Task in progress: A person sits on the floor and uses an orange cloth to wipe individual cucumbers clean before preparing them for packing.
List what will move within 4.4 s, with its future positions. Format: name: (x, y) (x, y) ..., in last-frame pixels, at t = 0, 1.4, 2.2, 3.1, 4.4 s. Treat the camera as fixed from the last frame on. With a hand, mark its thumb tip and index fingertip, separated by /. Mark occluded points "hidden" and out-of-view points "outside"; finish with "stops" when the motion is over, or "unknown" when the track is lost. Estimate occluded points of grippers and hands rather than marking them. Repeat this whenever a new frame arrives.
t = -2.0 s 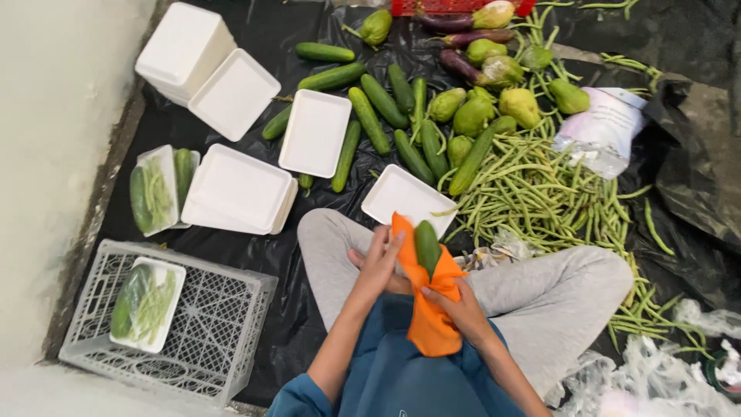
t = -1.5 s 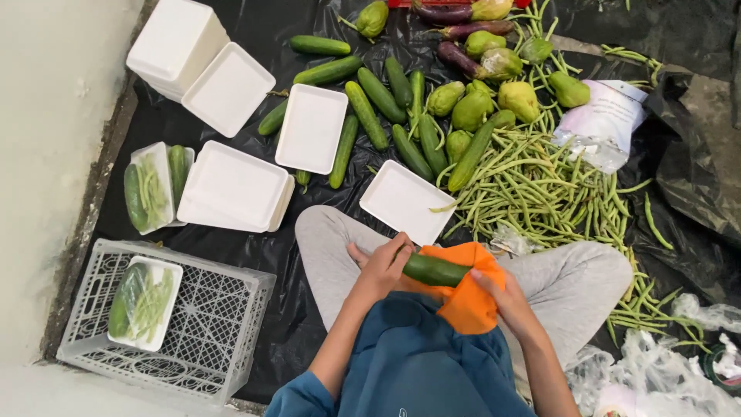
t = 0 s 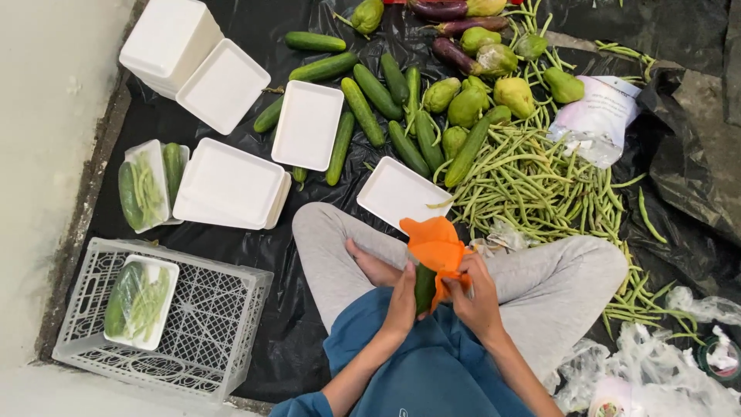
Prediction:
dark green cucumber: (425, 284) (414, 249) (477, 245) (405, 244) (413, 247)
orange cloth: (438, 253) (410, 255) (459, 255) (419, 265) (422, 268)
left hand: (407, 266)/(434, 265) (411, 269)/(428, 262) (446, 281)/(438, 249) (404, 249)/(355, 239) (382, 243)/(354, 237)
right hand: (443, 273)/(453, 284) (414, 277)/(448, 227) (451, 263)/(470, 244) (443, 279)/(443, 256) (442, 287)/(421, 273)

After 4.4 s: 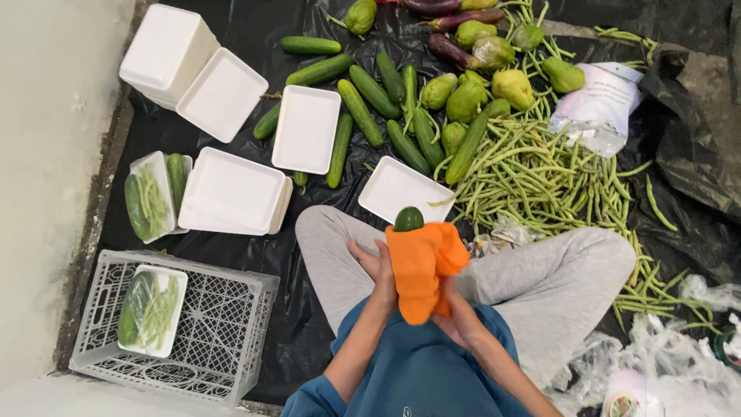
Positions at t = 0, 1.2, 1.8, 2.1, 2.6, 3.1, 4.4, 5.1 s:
dark green cucumber: (415, 246) (451, 273) (475, 240) (477, 241) (468, 250) (484, 254) (427, 278) (455, 268)
orange cloth: (424, 266) (411, 241) (468, 306) (436, 272) (426, 263) (431, 292) (407, 265) (420, 305)
left hand: (383, 242)/(356, 237) (384, 217)/(349, 236) (461, 276)/(467, 271) (414, 249)/(358, 244) (406, 242)/(375, 238) (422, 259)/(426, 257) (386, 235)/(355, 237) (414, 244)/(427, 255)
right hand: (444, 285)/(424, 271) (449, 294)/(458, 267) (486, 230)/(497, 203) (480, 238)/(498, 212) (462, 269)/(463, 237) (515, 254)/(478, 236) (425, 309)/(425, 265) (443, 283)/(450, 244)

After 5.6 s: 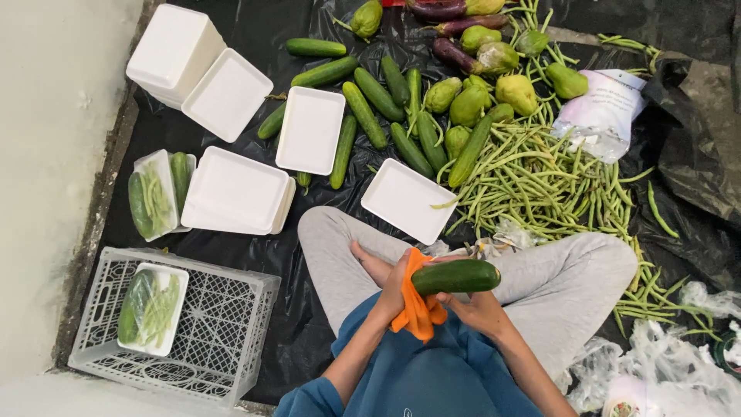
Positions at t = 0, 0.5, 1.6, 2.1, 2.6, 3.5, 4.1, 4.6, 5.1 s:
dark green cucumber: (454, 277) (454, 274) (463, 270) (448, 280) (421, 286) (440, 274) (448, 268) (435, 272) (457, 253)
orange cloth: (417, 303) (414, 262) (384, 231) (404, 248) (423, 255) (416, 242) (428, 319) (410, 308) (408, 257)
left hand: (406, 244)/(426, 257) (388, 236)/(358, 238) (337, 227)/(368, 216) (360, 229)/(363, 236) (391, 232)/(422, 224) (381, 243)/(395, 231) (363, 243)/(391, 236) (392, 246)/(365, 237) (370, 230)/(402, 221)
right hand: (436, 288)/(435, 255) (437, 288)/(448, 248) (451, 280)/(452, 248) (434, 291)/(437, 254) (413, 320)/(413, 270) (431, 291)/(429, 248) (442, 264)/(461, 227) (422, 299)/(426, 268) (435, 279)/(457, 236)

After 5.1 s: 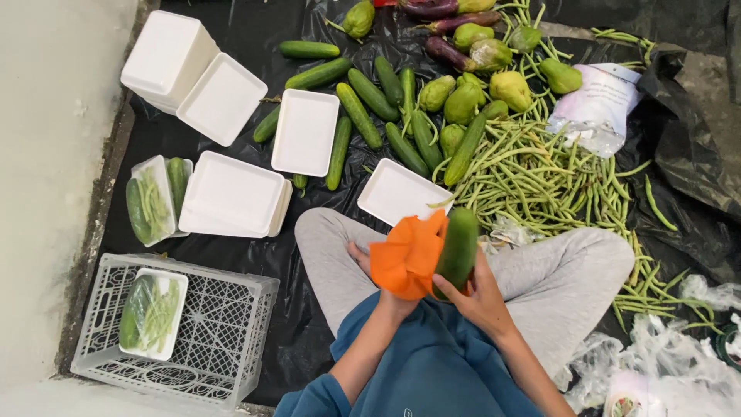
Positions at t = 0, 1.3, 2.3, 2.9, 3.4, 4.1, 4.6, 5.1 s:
dark green cucumber: (456, 253) (447, 264) (474, 247) (458, 250) (445, 251) (449, 272) (452, 276) (454, 261)
orange cloth: (408, 257) (408, 250) (420, 279) (439, 295) (426, 301) (404, 232) (415, 238) (426, 280)
left hand: (369, 230)/(401, 221) (376, 246)/(398, 240) (427, 273)/(436, 254) (447, 294)/(454, 279) (432, 263)/(437, 254) (355, 239)/(372, 231) (421, 242)/(419, 245) (413, 263)/(418, 246)
right hand: (434, 279)/(456, 235) (431, 280)/(439, 245) (468, 260)/(487, 224) (454, 259)/(482, 216) (433, 276)/(445, 236) (440, 272)/(452, 245) (452, 282)/(446, 251) (435, 288)/(450, 244)

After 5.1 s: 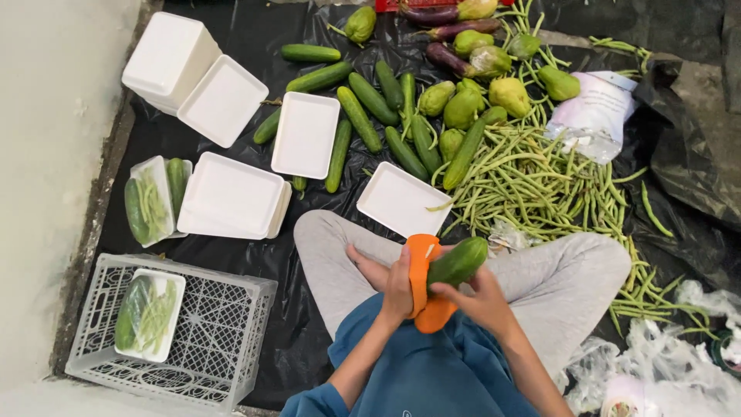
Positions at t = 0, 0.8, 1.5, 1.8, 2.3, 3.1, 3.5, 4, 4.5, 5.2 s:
dark green cucumber: (455, 264) (490, 251) (445, 289) (451, 272) (456, 263) (433, 254) (413, 233) (402, 234) stops
orange cloth: (426, 284) (408, 255) (412, 264) (395, 277) (427, 296) (449, 298) (443, 282) (445, 277) (450, 279) (437, 267)
left hand: (413, 267)/(419, 250) (376, 230)/(358, 233) (418, 256)/(424, 245) (362, 251)/(393, 252) (425, 267)/(440, 260) (449, 296)/(443, 270) (402, 231)/(400, 225) (416, 253)/(364, 238) (432, 259)/(416, 230) (417, 261)/(414, 245)
right hand: (436, 291)/(451, 247) (457, 275)/(468, 248) (441, 298)/(436, 273) (474, 287)/(463, 247) (449, 266)/(482, 226) (472, 243)/(445, 231) (473, 260)/(448, 244) (501, 307)/(476, 285) (468, 285)/(449, 262) (444, 284)/(449, 255)

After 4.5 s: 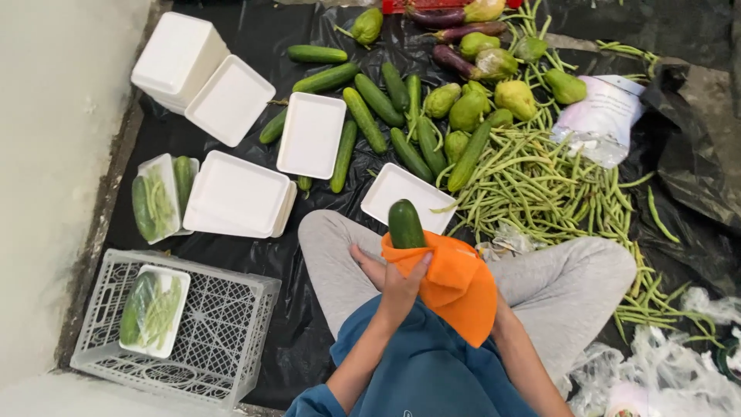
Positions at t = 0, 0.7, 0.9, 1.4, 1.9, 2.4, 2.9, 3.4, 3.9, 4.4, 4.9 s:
dark green cucumber: (409, 236) (406, 240) (413, 242) (448, 252) (428, 263) (430, 261) (420, 253) (390, 254) (426, 276) (429, 305) (432, 309)
orange cloth: (452, 281) (439, 270) (435, 274) (463, 285) (469, 288) (469, 285) (457, 294) (476, 294) (458, 247) (453, 265) (463, 258)
left hand: (433, 261)/(418, 233) (419, 264)/(415, 248) (424, 269)/(418, 246) (406, 265)/(417, 248) (438, 279)/(452, 252) (437, 264)/(450, 263) (413, 250)/(441, 257) (372, 229)/(393, 235) (415, 246)/(420, 245) (441, 267)/(443, 252) (441, 272)/(442, 259)
right hand: (470, 287)/(451, 264) (446, 286)/(451, 257) (434, 297)/(448, 255) (460, 290)/(462, 279) (476, 264)/(464, 299) (479, 269)/(494, 303) (460, 286)/(485, 313) (481, 294)/(472, 271) (476, 255)/(470, 231) (453, 251)/(457, 237) (474, 226)/(480, 255)

